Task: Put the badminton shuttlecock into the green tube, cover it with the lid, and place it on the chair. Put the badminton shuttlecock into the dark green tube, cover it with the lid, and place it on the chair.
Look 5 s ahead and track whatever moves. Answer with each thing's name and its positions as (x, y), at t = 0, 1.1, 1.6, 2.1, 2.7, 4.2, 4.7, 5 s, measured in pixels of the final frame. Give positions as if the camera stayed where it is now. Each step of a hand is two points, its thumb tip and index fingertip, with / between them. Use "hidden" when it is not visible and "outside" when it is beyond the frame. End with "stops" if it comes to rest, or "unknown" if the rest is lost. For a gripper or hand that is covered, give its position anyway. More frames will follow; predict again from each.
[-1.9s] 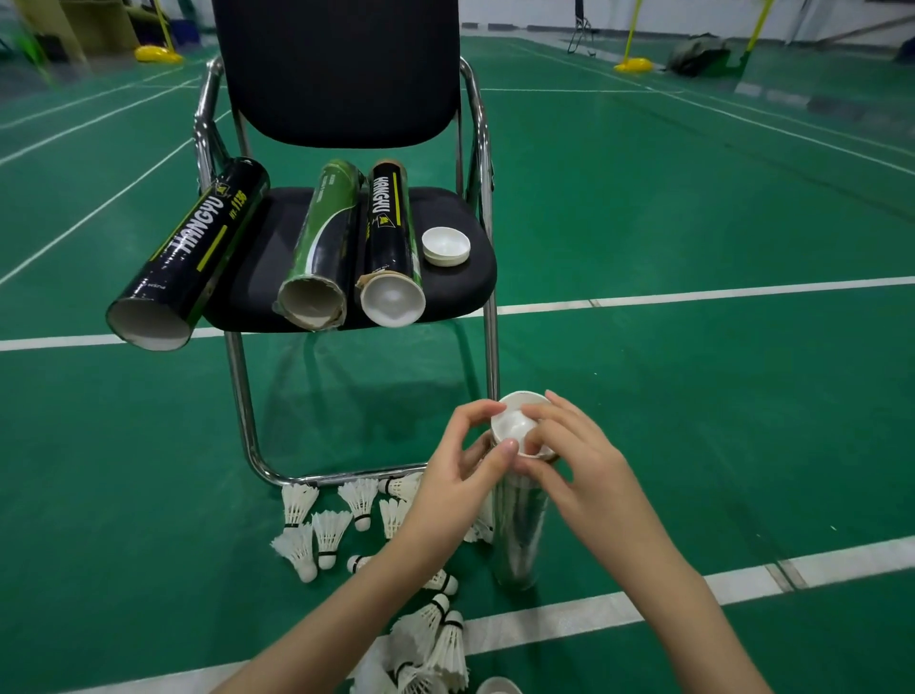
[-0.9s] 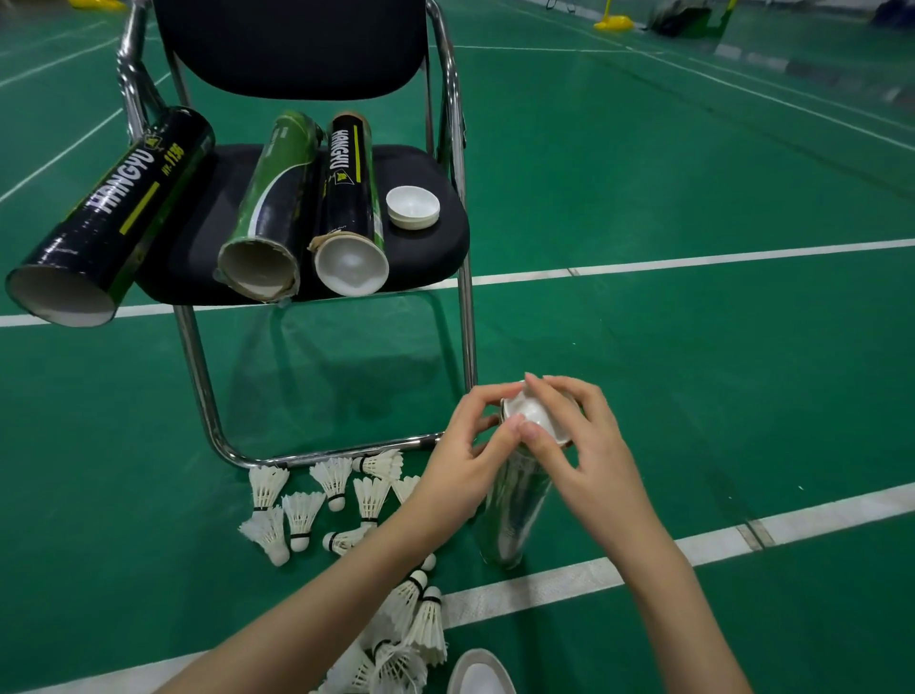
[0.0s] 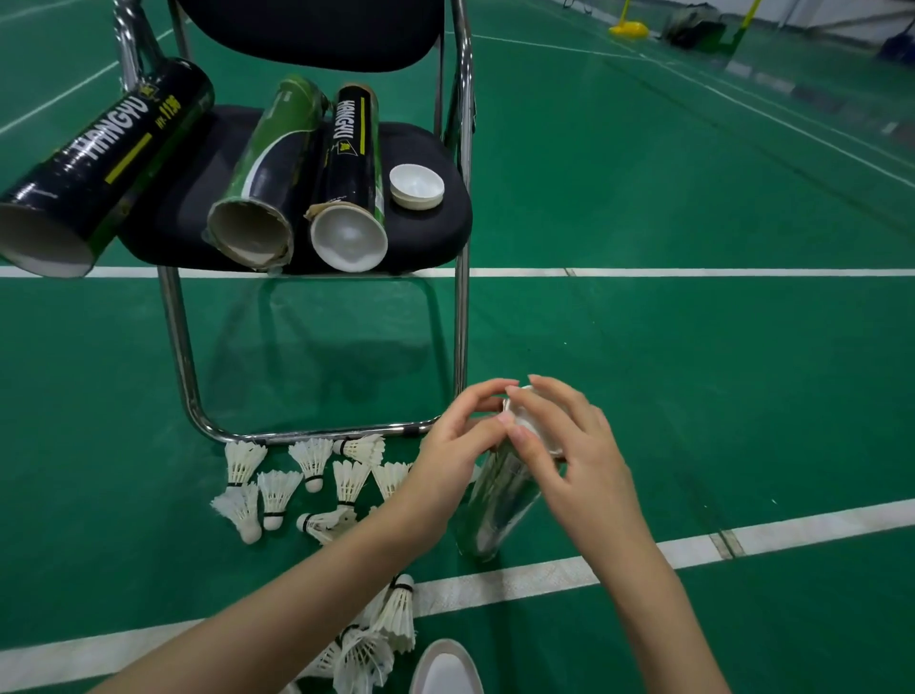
dark gray and green tube: (499, 494) (501, 493) (503, 502) (563, 259) (274, 35) (220, 161) (207, 164) (207, 164)
white tube lid: (526, 416) (520, 420) (524, 431) (612, 253) (181, 90) (181, 241) (162, 244) (162, 244)
green and black tube with torn rim: (272, 170) (272, 170) (272, 170) (272, 170) (272, 170) (259, 147) (239, 113) (205, 98)
left hand: (510, 415)/(524, 388) (512, 412)/(522, 383) (512, 429)/(517, 408) (592, 272)/(574, 222) (193, 112)/(125, 8) (192, 267)/(182, 188) (298, 241)/(231, 99) (237, 203)/(124, 49)
right hand: (514, 424)/(503, 389) (536, 414)/(507, 375) (511, 442)/(531, 419) (586, 286)/(641, 179) (160, 182)/outside (280, 197)/(265, 176) (241, 123)/(236, 116) (154, 67)/(181, 56)

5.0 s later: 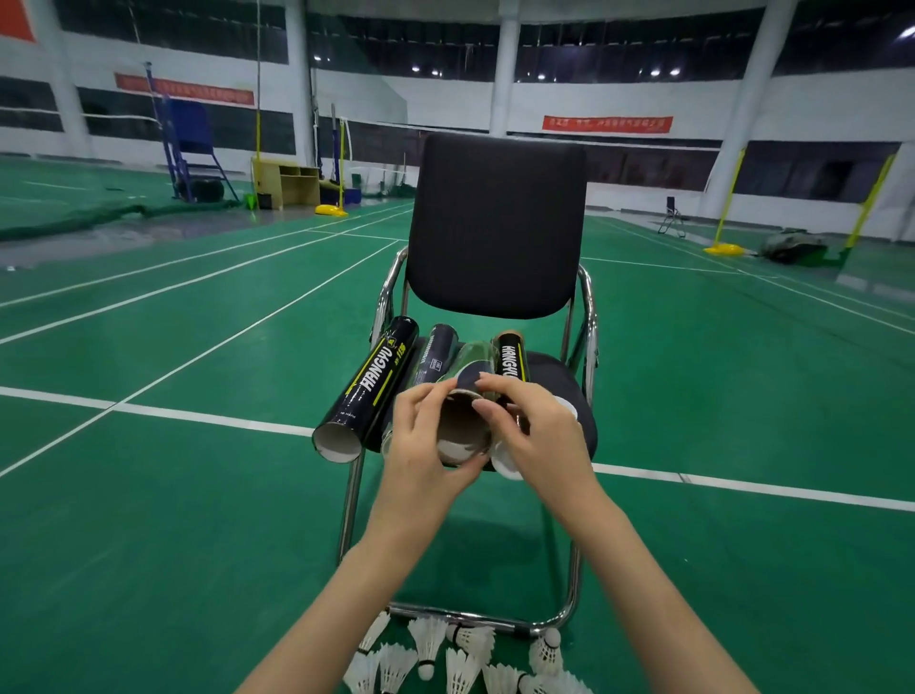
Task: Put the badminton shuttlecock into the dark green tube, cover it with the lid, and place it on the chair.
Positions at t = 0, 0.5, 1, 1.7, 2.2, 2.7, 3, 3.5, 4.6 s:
green and black tube with torn rim: (469, 389) (570, 373) (615, 619) outside outside outside outside outside outside
left hand: (481, 450)/(455, 382) (515, 445)/(460, 340) (526, 610)/(509, 537) outside/(494, 668) outside outside/(456, 689) outside outside outside
right hand: (476, 400)/(475, 382) (518, 427)/(526, 326) (555, 657)/(548, 540) outside/(544, 679) outside outside outside outside outside

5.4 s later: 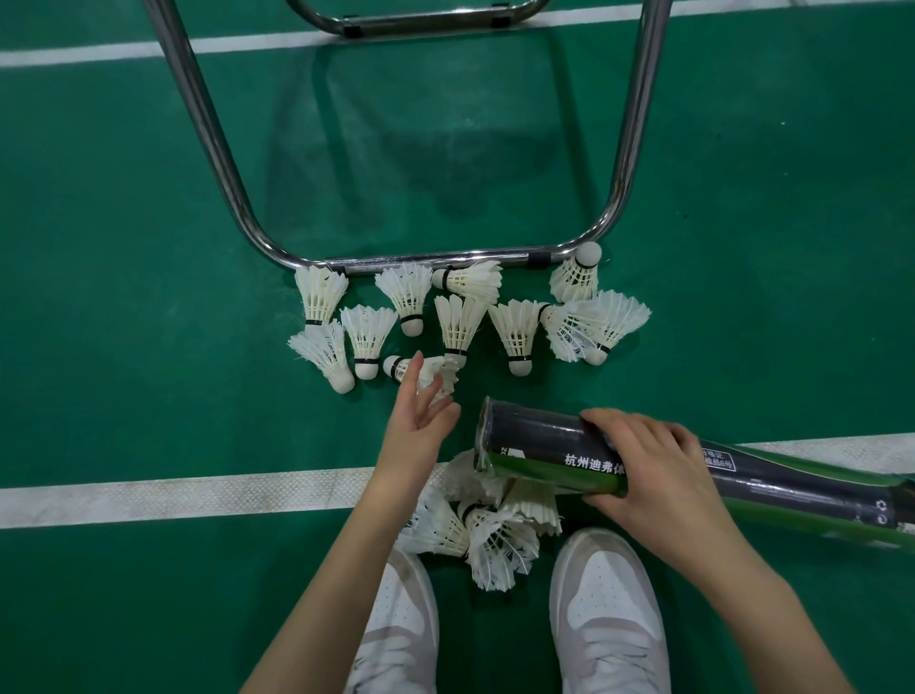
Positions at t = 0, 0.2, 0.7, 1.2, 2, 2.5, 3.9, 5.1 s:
green and black tube with torn rim: (701, 474) (700, 474) (701, 473) (702, 475) (702, 474) (702, 476) (699, 478) (725, 487)
white feather shuttlecock: (425, 372) (417, 372) (433, 397) (468, 437) (480, 436) hidden hidden hidden
white feather shuttlecock: (469, 479) (469, 479) (469, 479) (469, 479) hidden hidden hidden (476, 446)
left hand: (456, 401)/(425, 348) (454, 402)/(420, 354) (387, 401)/(420, 413) (460, 420)/(472, 431) (517, 449)/(481, 381) (524, 454)/(488, 380) (528, 464)/(502, 376) (454, 450)/(463, 406)
right hand: (583, 509)/(581, 418) (584, 511)/(582, 418) (583, 507)/(583, 415) (581, 510)/(579, 418) (581, 508)/(581, 418) (581, 514)/(580, 421) (580, 518)/(578, 425) (603, 521)/(606, 425)

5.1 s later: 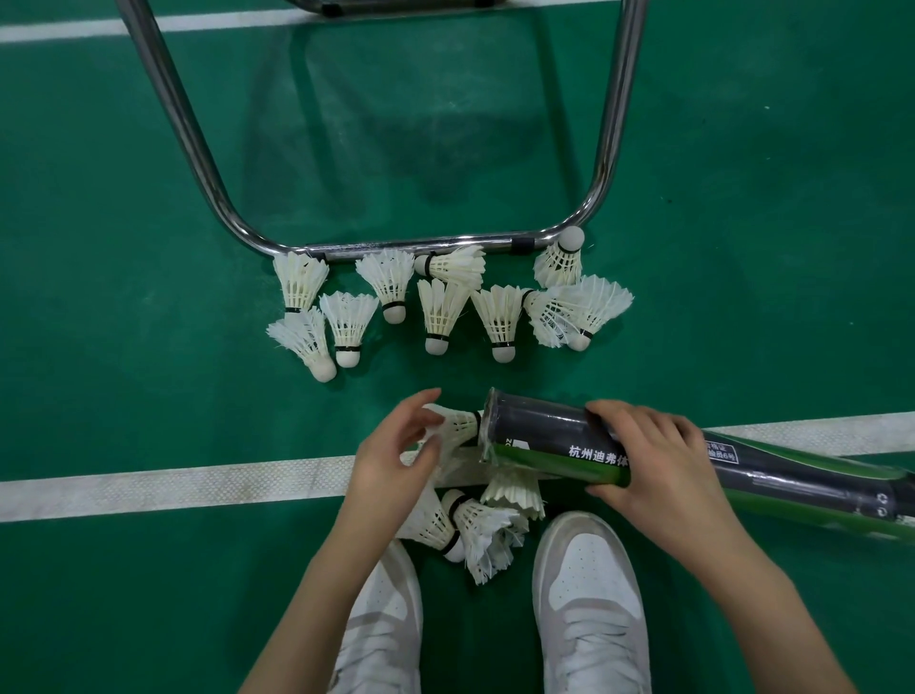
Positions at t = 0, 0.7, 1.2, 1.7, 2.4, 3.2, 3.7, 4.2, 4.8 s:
green and black tube with torn rim: (703, 468) (692, 467) (688, 466) (688, 466) (683, 469) (665, 472) (660, 471) stops
white feather shuttlecock: (452, 429) (409, 381) (404, 373) (438, 412) (473, 425) hidden hidden hidden hidden
left hand: (436, 436)/(445, 392) (412, 414)/(408, 382) (400, 385)/(395, 367) (415, 414)/(407, 377) (491, 457)/(477, 394) (500, 464)/(491, 386) (510, 468)/(491, 378) (488, 444)/(464, 370) (374, 334)/(371, 284)
right hand: (585, 503)/(588, 409) (584, 505)/(581, 413) (582, 503)/(581, 411) (582, 503)/(582, 411) (576, 506)/(573, 414) (561, 510)/(554, 418) stops

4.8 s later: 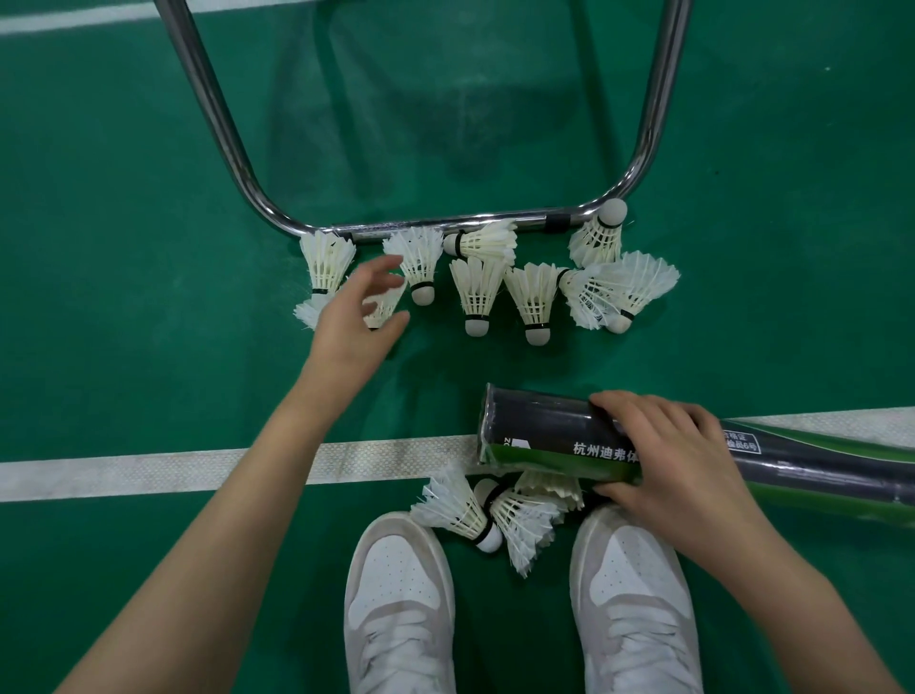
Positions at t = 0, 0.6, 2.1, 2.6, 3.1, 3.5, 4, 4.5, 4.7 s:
white feather shuttlecock: (380, 303) (381, 331) (476, 412) hidden hidden hidden hidden hidden hidden
left hand: (405, 314)/(402, 262) (374, 305)/(383, 254) (486, 423)/(468, 368) (524, 451)/(500, 377) (548, 453)/(521, 369) (543, 452)/(517, 369) (542, 448)/(526, 360) (462, 477)/(444, 395) (468, 501)/(452, 416)

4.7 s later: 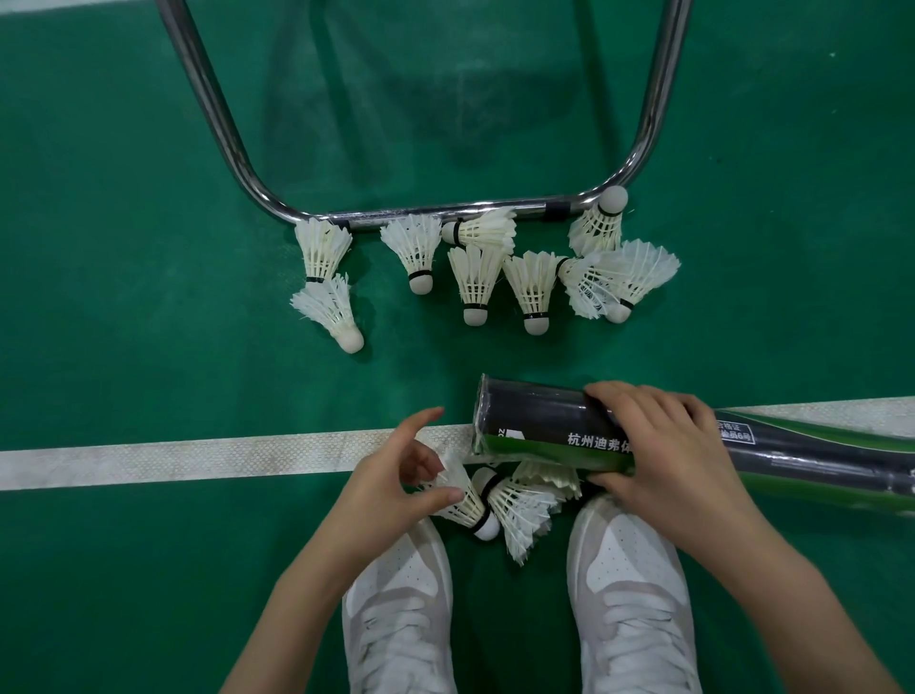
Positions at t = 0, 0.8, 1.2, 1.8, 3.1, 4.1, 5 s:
green and black tube with torn rim: (706, 448) (709, 448) (712, 449) (714, 450) (712, 451) (711, 449) (732, 447)
white feather shuttlecock: (459, 498) (437, 427) (442, 409) (485, 411) hidden hidden hidden
white feather shuttlecock: (519, 512) (519, 512) (519, 512) (519, 512) (519, 512) (519, 512) (494, 475)
left hand: (466, 490)/(451, 406) (425, 411)/(400, 348) (417, 397)/(385, 341) (476, 412)/(451, 362) (545, 436)/(522, 340) (525, 445)/(513, 374) (508, 495)/(492, 423)
right hand: (589, 490)/(588, 392) (591, 490)/(589, 390) (594, 493)/(593, 393) (596, 493)/(594, 394) (596, 492)/(591, 394) (595, 492)/(590, 393) (614, 485)/(615, 388)

